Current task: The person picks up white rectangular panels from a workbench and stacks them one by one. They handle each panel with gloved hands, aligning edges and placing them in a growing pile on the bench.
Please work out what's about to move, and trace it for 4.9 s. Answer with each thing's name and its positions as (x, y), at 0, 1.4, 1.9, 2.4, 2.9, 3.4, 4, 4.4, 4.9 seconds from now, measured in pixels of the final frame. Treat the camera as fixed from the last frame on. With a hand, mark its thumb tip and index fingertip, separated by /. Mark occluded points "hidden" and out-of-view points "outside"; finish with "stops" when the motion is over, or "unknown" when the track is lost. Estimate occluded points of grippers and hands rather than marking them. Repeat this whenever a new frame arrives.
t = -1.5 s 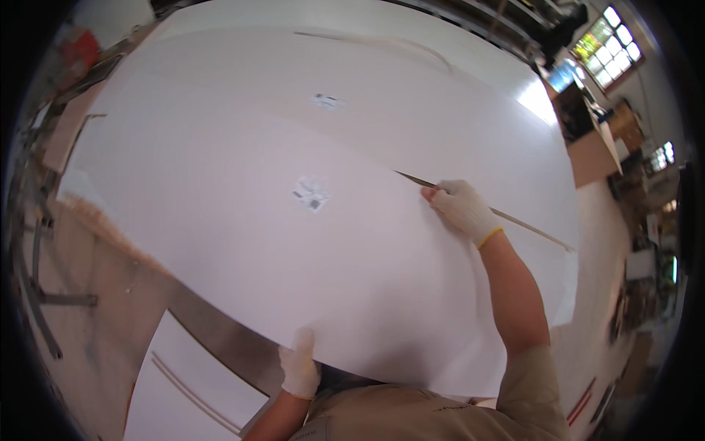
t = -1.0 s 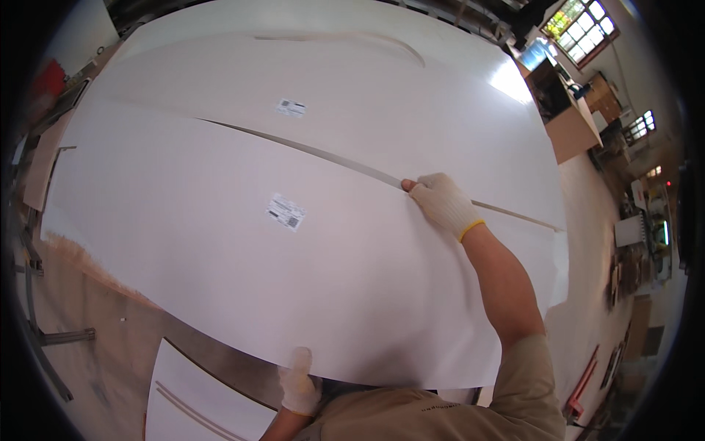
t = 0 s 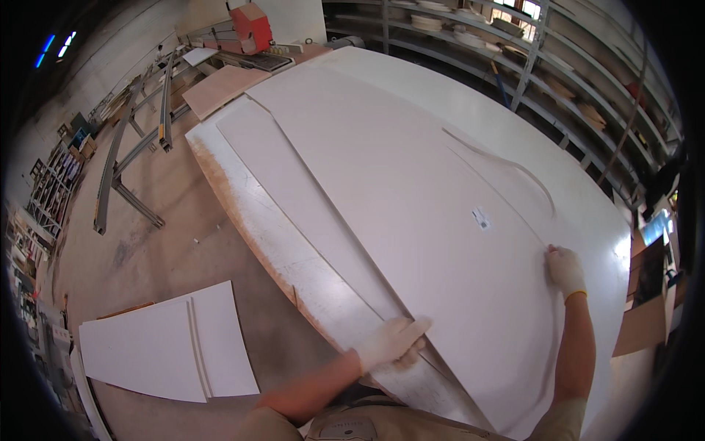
white rectangular panel: (424, 226) (460, 224) (463, 221) (490, 174) (496, 153) (500, 150) (505, 142) (511, 143) (508, 131)
left hand: (428, 323)/(422, 345) (399, 222)/(400, 235) (435, 218)/(426, 198) (462, 173)/(455, 153) (470, 150)/(468, 145) (478, 152)/(460, 138) (466, 143)/(458, 127) (464, 152)/(460, 137) (310, 159)/(297, 153)
right hand: (551, 250)/(552, 259) (555, 391)/(569, 387) (573, 390)/(582, 390) (593, 309)/(601, 306) (599, 270)/(600, 271) (567, 236)/(574, 231) (568, 217)/(571, 213) (568, 214)/(573, 209) (506, 250)/(514, 232)

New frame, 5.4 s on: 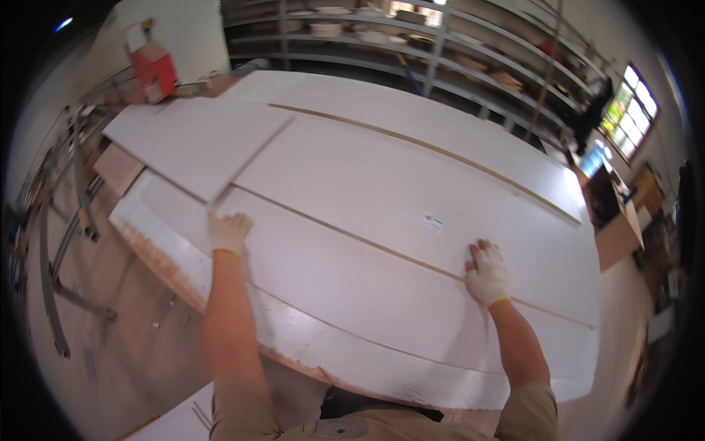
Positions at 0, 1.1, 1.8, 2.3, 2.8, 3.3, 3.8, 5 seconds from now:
white rectangular panel: (193, 141) (253, 176) (336, 286) (401, 409) (486, 411) (513, 429) outside outside
left hand: (211, 208)/(228, 210) (332, 247)/(338, 253) (411, 340)/(413, 343) outside (379, 414)/(386, 398) (414, 437)/(415, 422) outside outside
right hand: (470, 265)/(473, 247) (464, 264)/(467, 245) (479, 350)/(472, 338) (506, 404)/(493, 396) (555, 424)/(554, 415) (579, 421)/(572, 422) (599, 394)/(594, 392) (464, 369)/(464, 366)

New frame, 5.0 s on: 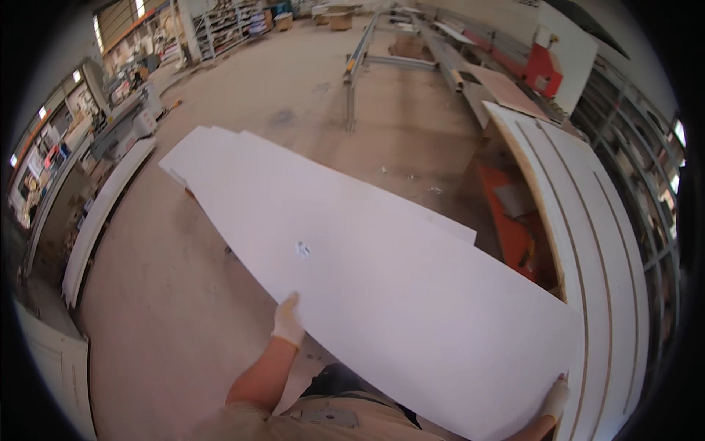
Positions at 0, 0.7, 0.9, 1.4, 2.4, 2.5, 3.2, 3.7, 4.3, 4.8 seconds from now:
white rectangular panel: (352, 259) (318, 216) (320, 222) (325, 230) (322, 228) (324, 228) (344, 226) (322, 214) stops
left hand: (293, 290)/(305, 286) (268, 246)/(272, 252) (279, 259)/(275, 274) (366, 331)/(365, 344) (402, 310)/(401, 320) (404, 309)/(403, 320) (410, 321)/(398, 330) (458, 316)/(452, 328) (469, 327)/(453, 334) (483, 329)/(468, 332)
right hand: (564, 370)/(552, 380) (467, 278)/(471, 292) (460, 295)/(465, 306) (433, 398)/(429, 399) (480, 394)/(477, 396) (480, 392)/(477, 393) (479, 379)/(475, 383) (575, 344)/(580, 338) (589, 342)/(596, 340) (587, 340)/(595, 337)

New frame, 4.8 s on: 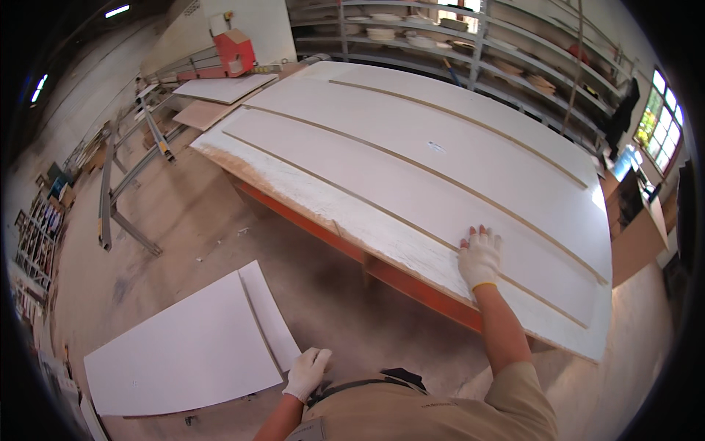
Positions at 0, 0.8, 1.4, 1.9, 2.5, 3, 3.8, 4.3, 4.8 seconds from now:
white rectangular panel: (226, 88) (226, 88) (226, 88) (226, 88) (316, 102) (337, 106) (440, 143) (485, 160) (479, 149)
left hand: (325, 352)/(324, 358) (326, 351)/(325, 359) (342, 344)/(337, 349) (321, 244)/(330, 253) (347, 152)/(354, 166) (399, 172)/(403, 181) (497, 270)/(496, 283) (374, 207)/(383, 205) (383, 231)/(388, 222)
right hand: (464, 243)/(474, 228) (459, 244)/(470, 231) (459, 247)/(467, 232) (461, 251)/(469, 236) (468, 270)/(474, 252) (469, 277)/(475, 261) (525, 258)/(520, 257) (581, 339)/(570, 338) (588, 370)/(578, 377)

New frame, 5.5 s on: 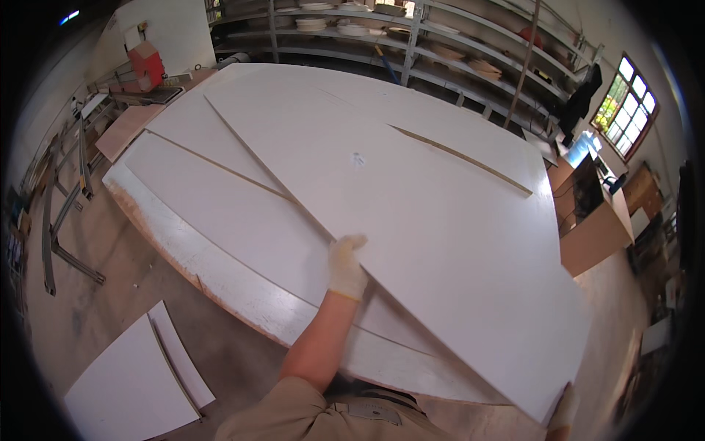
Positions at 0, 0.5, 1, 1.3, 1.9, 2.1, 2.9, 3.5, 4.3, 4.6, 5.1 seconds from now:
white rectangular panel: (413, 209) (449, 165) (436, 152) (435, 146) (410, 125) (410, 121) (372, 113) stops
left hand: (362, 249)/(360, 238) (405, 172)/(404, 180) (406, 175)/(391, 181) (385, 206)/(375, 201) (385, 217)/(377, 210) (385, 217)/(378, 209) (386, 217)/(380, 211) (268, 276)/(258, 270) (257, 286)/(252, 288) stops
right hand: (570, 378)/(561, 378) (577, 275)/(577, 280) (566, 234)/(569, 233) (508, 242)/(517, 224) (492, 206)/(492, 195) (480, 200)/(480, 185) (404, 217)/(404, 200) (397, 249)/(402, 230) (371, 248)/(367, 228) stops

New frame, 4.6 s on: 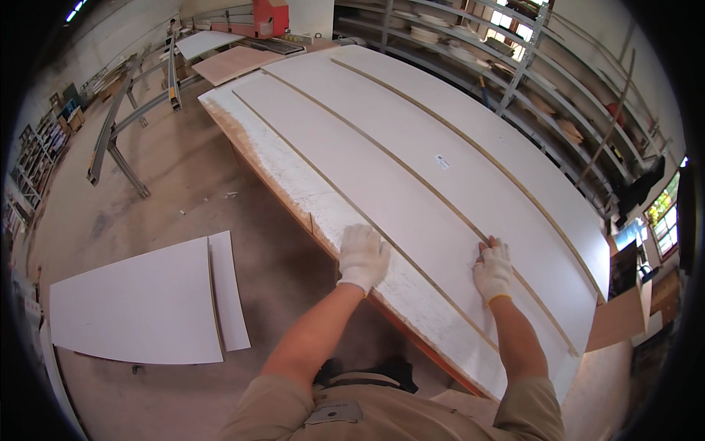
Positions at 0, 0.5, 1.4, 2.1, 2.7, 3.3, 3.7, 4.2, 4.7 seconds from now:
white rectangular panel: (507, 149) (507, 149) (507, 149) (507, 149) (507, 149) (507, 149) (519, 158) (483, 135) (516, 168)
wide white panel: (206, 43) (206, 43) (206, 43) (206, 43) (206, 43) (206, 43) (206, 43) (269, 91) (298, 90)
left hand: (385, 243)/(375, 238) (385, 243)/(375, 242) (390, 251)/(381, 249) (386, 251)/(378, 250) (389, 253)/(380, 250) (385, 260)/(377, 258) (350, 209)/(343, 199) (203, 146)/(214, 158) (213, 169)/(209, 158)
right hand: (480, 261)/(483, 246) (479, 263)/(483, 247) (486, 264)/(488, 248) (481, 270)/(484, 257) (482, 272)/(484, 260) (489, 263)/(494, 245) (519, 204)/(531, 193) (495, 179)/(506, 172) (483, 188)/(495, 186)

